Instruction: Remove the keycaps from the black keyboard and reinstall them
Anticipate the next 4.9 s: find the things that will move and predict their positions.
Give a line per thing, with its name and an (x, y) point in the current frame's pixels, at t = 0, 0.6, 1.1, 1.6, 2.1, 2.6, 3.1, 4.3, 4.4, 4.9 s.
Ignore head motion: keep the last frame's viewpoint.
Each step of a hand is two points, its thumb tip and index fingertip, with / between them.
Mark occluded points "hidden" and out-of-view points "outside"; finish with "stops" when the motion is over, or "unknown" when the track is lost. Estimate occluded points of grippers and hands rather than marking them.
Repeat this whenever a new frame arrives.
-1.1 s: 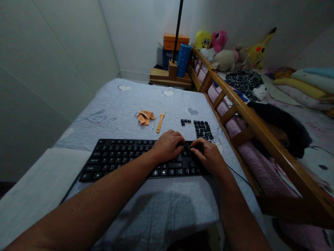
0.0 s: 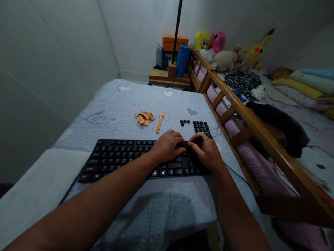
thin metal prying tool: (189, 142) (194, 130) (188, 122) (185, 117) (184, 118) (184, 118) (184, 118) (196, 144) stops
black keycap: (186, 146) (186, 142) (185, 140) (186, 124) stops
left hand: (185, 150)/(185, 147) (184, 145)/(185, 142) (183, 144)/(184, 140) (180, 142)/(183, 138) (180, 142)/(183, 138) (180, 142)/(183, 138) (180, 142)/(183, 139) (180, 146)/(184, 143) stops
right hand: (190, 143)/(191, 143) (194, 139)/(189, 138) (189, 142)/(185, 140) (189, 125)/(187, 123) (188, 126)/(187, 123) (189, 125)/(187, 123) (189, 125)/(187, 124) (200, 149)/(199, 152) stops

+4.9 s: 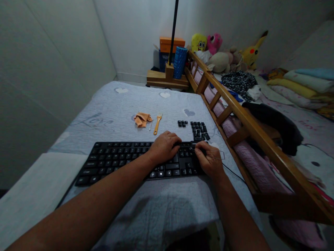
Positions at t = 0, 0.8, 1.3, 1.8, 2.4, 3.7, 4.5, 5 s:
thin metal prying tool: (194, 145) (193, 146) (192, 148) (192, 147) (192, 143) (186, 137) (185, 125) (185, 119)
black keycap: hidden hidden hidden (190, 148) (190, 146) (184, 142) (190, 128) (187, 125)
left hand: (178, 147)/(181, 144) (178, 147)/(181, 144) (178, 147)/(181, 144) (178, 147)/(181, 144) (182, 148)/(182, 144) (183, 145)/(183, 141) (179, 144)/(183, 137) (179, 145)/(182, 141)
right hand: (197, 149)/(196, 153) (195, 150)/(195, 151) (194, 153)/(194, 151) (195, 148)/(192, 147) (194, 143)/(193, 144) (187, 144)/(182, 139) (191, 131)/(189, 128) (190, 127)/(188, 125)

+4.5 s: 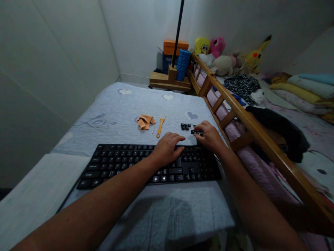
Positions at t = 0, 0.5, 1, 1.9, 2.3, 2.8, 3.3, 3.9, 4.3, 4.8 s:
thin metal prying tool: (188, 128) (188, 122) (188, 122) (188, 122) (193, 126) (202, 150) (192, 154) (189, 155) (192, 155) (191, 153)
left hand: (182, 148)/(186, 141) (182, 149)/(185, 145) (182, 150)/(185, 146) (182, 150)/(185, 147) stops
right hand: (194, 135)/(193, 132) (193, 130)/(191, 128) (193, 130)/(191, 128) (193, 130)/(190, 127) (194, 127)/(193, 126) (214, 138)/(203, 147) (193, 157)/(193, 160) (192, 158)/(190, 162) (194, 156)/(194, 161) (194, 152)/(194, 157)

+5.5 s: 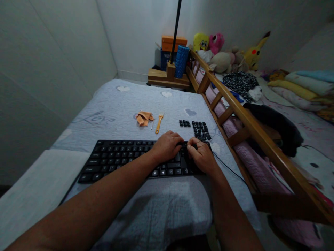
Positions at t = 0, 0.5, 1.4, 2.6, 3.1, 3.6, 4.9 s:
right hand: (189, 146)/(189, 150) (189, 145)/(187, 149) (187, 148)/(188, 151) (186, 147)/(189, 150) (186, 153)/(185, 152) (185, 155)/(184, 154) (199, 144)/(194, 149)

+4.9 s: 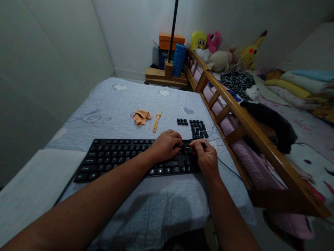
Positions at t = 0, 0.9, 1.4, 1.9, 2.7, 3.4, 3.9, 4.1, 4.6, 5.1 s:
thin metal prying tool: (187, 147) (187, 146) hidden hidden (182, 151) (193, 142) (196, 140) (196, 139) (187, 126) (180, 117)
black keycap: (181, 152) (183, 149) (184, 147) (185, 145) (184, 146) (185, 147) (186, 147) (186, 147) (184, 147) (182, 126)
left hand: (180, 149)/(181, 149) (182, 145)/(185, 147) (183, 148)/(185, 145) (180, 146)/(187, 138) (181, 147)/(189, 136) (184, 150)/(188, 145) (183, 148)/(185, 146) (183, 149)/(184, 146) (181, 148)/(185, 145) (175, 139)/(177, 141)
right hand: (196, 142)/(191, 147) (187, 149)/(185, 148) (188, 148)/(184, 148) (187, 148)/(184, 143) (185, 149)/(180, 144) (186, 148)/(183, 146) (188, 147)/(183, 144) (188, 147)/(182, 145) (185, 149)/(183, 144) (184, 129)/(182, 126)

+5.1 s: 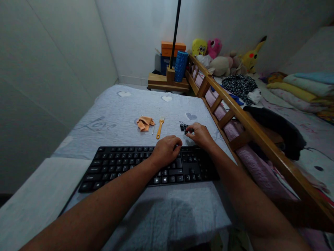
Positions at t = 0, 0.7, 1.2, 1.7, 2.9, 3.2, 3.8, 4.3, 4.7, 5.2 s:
thin metal prying tool: (183, 123) (178, 127) (178, 127) (206, 132) (193, 156) stops
left hand: (179, 146)/(181, 148) (179, 147)/(181, 149) (180, 147)/(181, 150) (180, 149)/(182, 151) (179, 150)/(182, 151) (180, 150)/(182, 150) (181, 151)/(182, 152) (179, 153)/(182, 155) (182, 158)/(184, 154) (183, 159)/(186, 153)
right hand: (187, 135)/(185, 132) (185, 134)/(182, 132) (184, 134)/(183, 131) (216, 122)/(206, 127) (196, 159)/(196, 164) (197, 159)/(197, 164) (197, 156)/(197, 160) (196, 161)/(196, 158) (196, 159)/(194, 157) (194, 155)/(195, 154)

